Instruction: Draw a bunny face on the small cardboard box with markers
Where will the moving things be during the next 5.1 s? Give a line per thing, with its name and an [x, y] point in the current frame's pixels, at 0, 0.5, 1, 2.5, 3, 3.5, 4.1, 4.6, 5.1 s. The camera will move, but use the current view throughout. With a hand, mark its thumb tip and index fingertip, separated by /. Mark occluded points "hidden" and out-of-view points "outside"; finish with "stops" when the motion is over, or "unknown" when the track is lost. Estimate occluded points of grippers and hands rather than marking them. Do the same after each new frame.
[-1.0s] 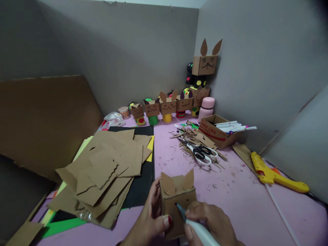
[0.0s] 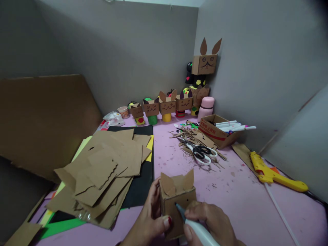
right hand: [188, 224]/[187, 224] [187, 223]/[187, 224] [187, 224]/[187, 224] [191, 224]/[188, 229] [193, 224]/[191, 224] [194, 222]/[190, 221] [190, 222]/[188, 221] [195, 222]/[194, 226] [195, 223]/[194, 225]

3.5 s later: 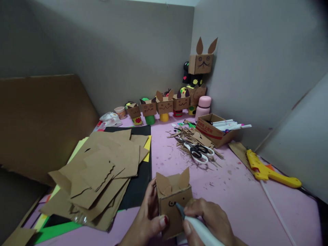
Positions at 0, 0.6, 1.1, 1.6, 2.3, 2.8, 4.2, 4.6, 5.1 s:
right hand: [191, 221]/[187, 221] [187, 222]/[184, 221] [191, 222]/[190, 226] [192, 223]/[190, 225] [186, 222]/[183, 225] [187, 221]/[183, 223] [191, 224]/[187, 224] [191, 224]/[187, 224] [189, 226]/[186, 228]

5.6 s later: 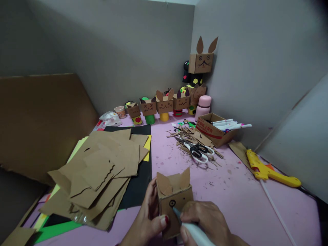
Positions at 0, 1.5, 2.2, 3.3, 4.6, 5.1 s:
small cardboard box with bunny ears: [175, 207] [175, 207] [175, 207] [168, 207] stops
white marker with gray tip: [194, 231] [192, 229] [202, 228] [204, 225] [199, 225] [198, 226]
right hand: [186, 226]/[184, 229] [184, 223]/[183, 226] [190, 225]/[191, 223] [192, 224]/[191, 220] [189, 221]/[189, 220] [191, 221]/[188, 219]

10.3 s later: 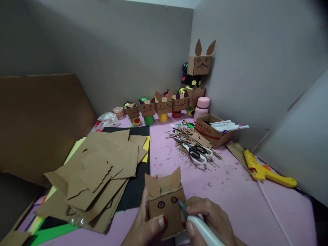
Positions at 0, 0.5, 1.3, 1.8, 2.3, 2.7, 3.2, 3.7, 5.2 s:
right hand: [188, 220]/[188, 219] [190, 224]/[189, 224] [192, 223]/[190, 226] [190, 219]/[188, 219] [190, 218]/[187, 216] [191, 218]/[188, 215] [192, 218]/[189, 216] [193, 219]/[189, 219] [192, 222]/[187, 221]

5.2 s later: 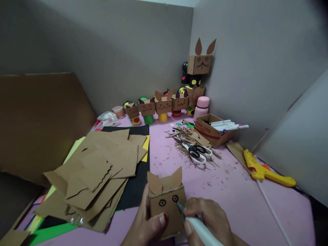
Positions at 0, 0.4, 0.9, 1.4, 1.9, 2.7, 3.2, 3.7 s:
white marker with gray tip: [197, 226] [196, 227] [195, 225] [195, 225] [196, 224] [203, 225] [203, 222] [209, 215]
left hand: [164, 214]/[160, 176] [165, 214]/[159, 176] [166, 216]/[159, 175] [166, 215]/[159, 175] [166, 216]/[159, 176] [165, 215]/[161, 175] [160, 210]/[158, 176] [164, 217]/[151, 172]
right hand: [191, 221]/[186, 220] [191, 221]/[186, 221] [188, 222]/[184, 220] [189, 219]/[184, 219] [189, 217]/[185, 216] [193, 219]/[191, 215] [192, 215]/[191, 212] [190, 203]/[191, 194]

